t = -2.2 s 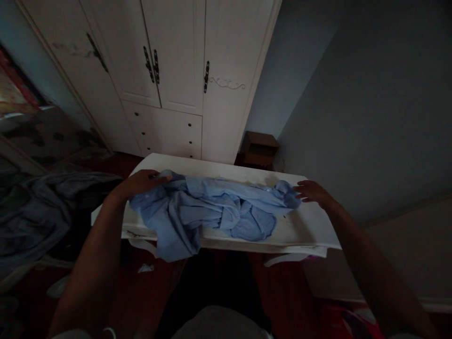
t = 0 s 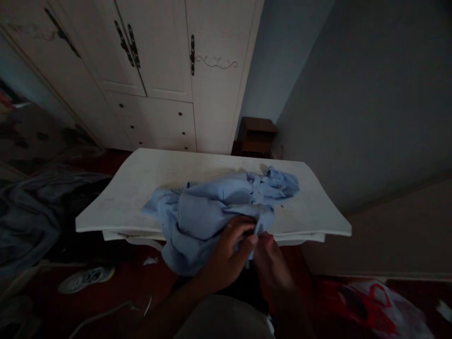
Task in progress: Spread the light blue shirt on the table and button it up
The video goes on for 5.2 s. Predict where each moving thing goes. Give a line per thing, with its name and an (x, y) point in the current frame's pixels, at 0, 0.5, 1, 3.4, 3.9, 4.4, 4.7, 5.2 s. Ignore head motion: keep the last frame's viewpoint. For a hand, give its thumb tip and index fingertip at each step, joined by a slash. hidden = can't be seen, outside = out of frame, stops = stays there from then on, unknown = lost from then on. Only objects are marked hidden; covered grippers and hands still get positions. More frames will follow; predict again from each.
light blue button-up shirt: (215, 207) (234, 228) (254, 211) (200, 167) (222, 195) (227, 215) (221, 209) (219, 207)
left hand: (250, 234)/(253, 226) (252, 180)/(254, 162) (243, 160)/(238, 165) unknown
right hand: (261, 236)/(245, 232) (282, 228)/(275, 226) (334, 199)/(314, 205) outside outside (299, 179)/(294, 179) (267, 175)/(258, 166) (256, 168)/(254, 164)

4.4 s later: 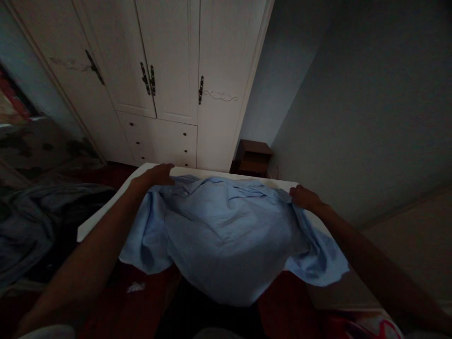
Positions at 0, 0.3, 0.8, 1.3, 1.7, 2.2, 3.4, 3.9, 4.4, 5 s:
light blue button-up shirt: (227, 231) (221, 225) (219, 223) (217, 221) (224, 221) (223, 219) (216, 219) (205, 222) (210, 225) (218, 224)
left hand: (173, 182)/(173, 166) (198, 192)/(200, 185) (193, 182)/(191, 185) (200, 169)/(196, 161) (222, 206)/(217, 190) (215, 217)/(209, 201) (205, 211)/(206, 205) (148, 252)/(141, 246) (163, 258)/(140, 248) (133, 256)/(119, 254)
right hand: (294, 197)/(289, 197) (265, 192)/(256, 184) (254, 186)/(253, 183) (246, 180)/(245, 175) (267, 194)/(265, 188) (298, 228)/(297, 224) (244, 227)/(240, 224) (239, 225)/(238, 225) stops

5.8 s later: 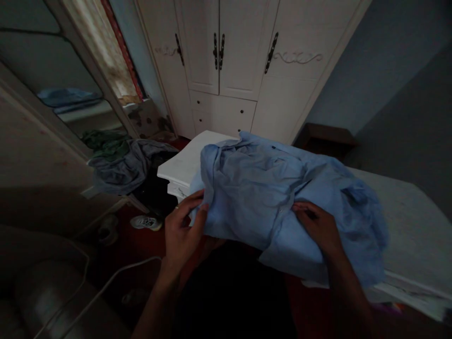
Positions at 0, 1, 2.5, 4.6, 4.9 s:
light blue button-up shirt: (279, 202) (277, 204) (272, 206) (270, 204) (269, 201)
left hand: (206, 208)/(206, 203) (214, 151)/(212, 145) (199, 161)/(198, 156) (277, 139)/(274, 143) (263, 146)/(262, 145)
right hand: (295, 208)/(292, 206) (296, 206)/(289, 208) (293, 207)/(290, 207) (317, 159)/(316, 159) (295, 133)/(292, 140)

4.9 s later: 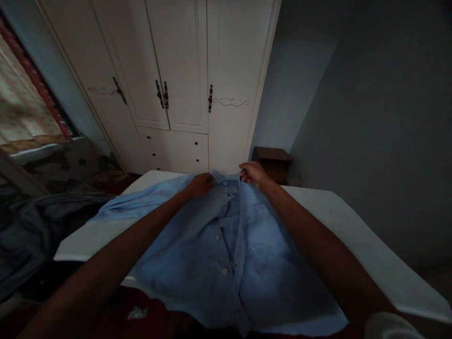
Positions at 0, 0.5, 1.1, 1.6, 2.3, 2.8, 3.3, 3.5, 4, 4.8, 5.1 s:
light blue button-up shirt: (230, 247) (231, 250) (232, 245) (232, 240) (237, 233) (230, 243) stops
left hand: (213, 183)/(213, 181) (207, 206)/(210, 197) (165, 193)/(163, 187) (165, 169)/(162, 168) (236, 238)/(233, 216) (185, 287)/(205, 265) (168, 306)/(151, 290) (180, 297)/(154, 288) unknown
right hand: (239, 168)/(238, 174) (238, 195)/(235, 193) (287, 208)/(289, 208) (292, 176)/(294, 177) (263, 230)/(259, 212) (277, 308)/(264, 277) (326, 311)/(324, 283) (328, 312)/(324, 289) (325, 309)/(324, 290) (327, 309)/(323, 288) (326, 309)/(322, 286)

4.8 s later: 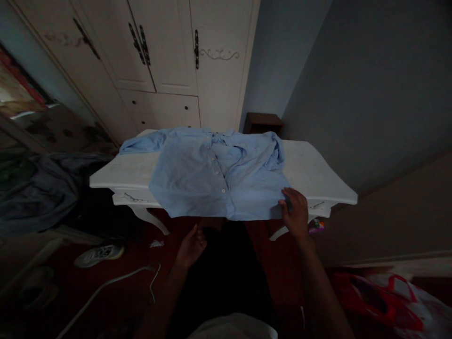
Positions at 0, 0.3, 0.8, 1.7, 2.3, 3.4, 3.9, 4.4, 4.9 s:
left hand: (199, 227)/(198, 231) (212, 229)/(214, 228) (220, 215)/(222, 217) (193, 240)/(191, 239) (197, 232)/(198, 228) (209, 222)/(203, 215) (213, 206)/(211, 203) (213, 209)/(213, 210) (212, 211)/(213, 211)
right hand: (281, 200)/(281, 191) (281, 200)/(280, 190) (280, 200)/(280, 191) (281, 201)/(281, 191) (281, 201)/(281, 191) (247, 211)/(246, 204) (228, 208)/(231, 206) (231, 206)/(230, 208) (230, 205)/(231, 208)

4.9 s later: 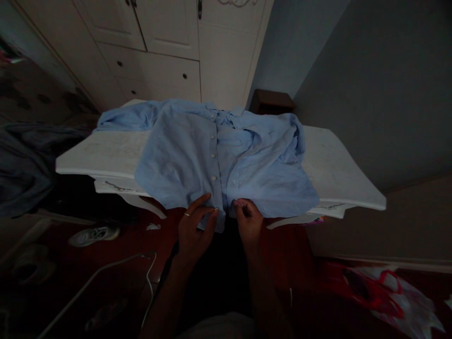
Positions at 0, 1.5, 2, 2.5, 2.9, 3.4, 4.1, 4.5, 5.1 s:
left hand: (215, 213)/(216, 212) (225, 208)/(224, 210) (224, 212)/(225, 213) (225, 209)/(225, 211) (224, 210)/(226, 211) (224, 210)/(226, 212) (225, 208)/(229, 209) (224, 207)/(228, 207) (220, 202)/(224, 211)
right hand: (236, 203)/(236, 205) (229, 213)/(231, 209) (236, 210)/(231, 210) (231, 212)/(226, 212) (232, 214)/(225, 210) (232, 214)/(224, 210) (230, 213)/(225, 206) (229, 212)/(225, 204) (224, 212)/(218, 199)

